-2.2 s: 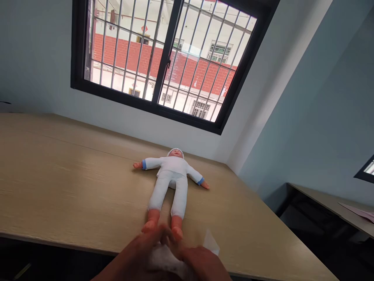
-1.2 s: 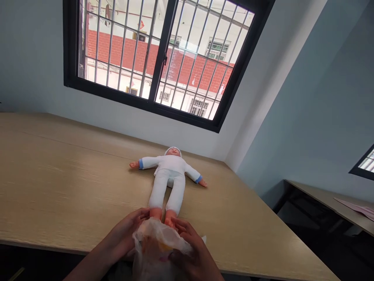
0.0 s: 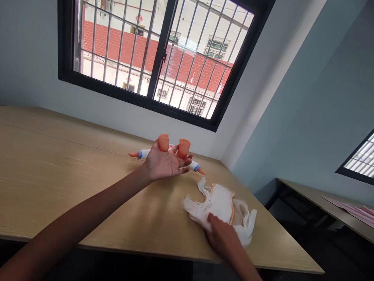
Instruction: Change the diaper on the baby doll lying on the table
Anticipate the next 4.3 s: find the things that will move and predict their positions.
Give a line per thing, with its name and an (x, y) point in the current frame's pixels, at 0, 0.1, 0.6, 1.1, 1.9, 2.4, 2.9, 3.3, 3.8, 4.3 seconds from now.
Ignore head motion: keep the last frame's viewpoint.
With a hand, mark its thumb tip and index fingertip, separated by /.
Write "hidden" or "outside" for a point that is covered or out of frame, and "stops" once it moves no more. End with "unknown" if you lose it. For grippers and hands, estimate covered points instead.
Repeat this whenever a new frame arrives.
baby doll in white outfit: (171, 156) (174, 155) (175, 159) (175, 158) (173, 168) (171, 168) (169, 169) stops
white diaper with orange print: (220, 208) (221, 208) (173, 190) (167, 186) (153, 191) (158, 193) (165, 196) stops
left hand: (174, 141)/(184, 145) (175, 132)/(187, 138) (178, 124)/(189, 131) (178, 120)/(191, 129) (169, 173)/(189, 189) (165, 170)/(185, 185) (155, 205)/(173, 210) (149, 227)/(170, 225) (167, 187)/(161, 171) (157, 189)/(165, 174)
right hand: (215, 226)/(210, 218) (210, 233)/(203, 213) (166, 224)/(154, 200) (160, 216)/(150, 193) (153, 209)/(158, 195) unknown

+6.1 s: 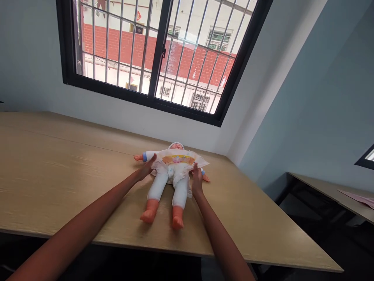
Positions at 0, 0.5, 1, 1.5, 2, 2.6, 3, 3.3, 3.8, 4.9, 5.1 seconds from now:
left hand: (159, 156)/(165, 162) (166, 156)/(166, 159) (159, 157)/(158, 160) (171, 158)/(172, 155) (185, 179)/(189, 176) (184, 178)/(188, 177) (193, 178)/(193, 176) (194, 173)/(191, 172) (194, 173)/(190, 172) (194, 170)/(192, 171) (192, 168)/(191, 169)

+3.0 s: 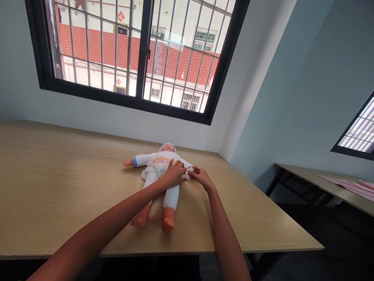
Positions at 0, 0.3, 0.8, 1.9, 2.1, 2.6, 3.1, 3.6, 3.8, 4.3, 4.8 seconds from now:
left hand: (185, 178)/(185, 176) (186, 173)/(183, 172) (186, 172)/(182, 172) (185, 170)/(184, 171) (184, 168)/(183, 169) (188, 173)/(189, 174) (187, 173)/(186, 176) (187, 175)/(185, 176) (189, 182)/(185, 177) (189, 184)/(186, 180) (189, 185)/(191, 177)
right hand: (188, 171)/(187, 171) (189, 174)/(191, 169) (191, 176)/(190, 170) (190, 173)/(193, 171) (192, 173)/(195, 171) (193, 172)/(196, 171) (193, 166)/(196, 167) (191, 169)/(194, 166) (191, 169)/(195, 165) (180, 164)/(181, 158) (173, 152)/(176, 149)

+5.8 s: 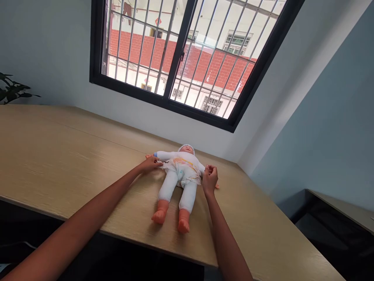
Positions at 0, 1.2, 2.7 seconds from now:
left hand: (166, 165)/(159, 167) (160, 159)/(159, 162) (176, 163)/(177, 156)
right hand: (208, 166)/(207, 167) (162, 162)/(163, 162) (177, 157)/(175, 155)

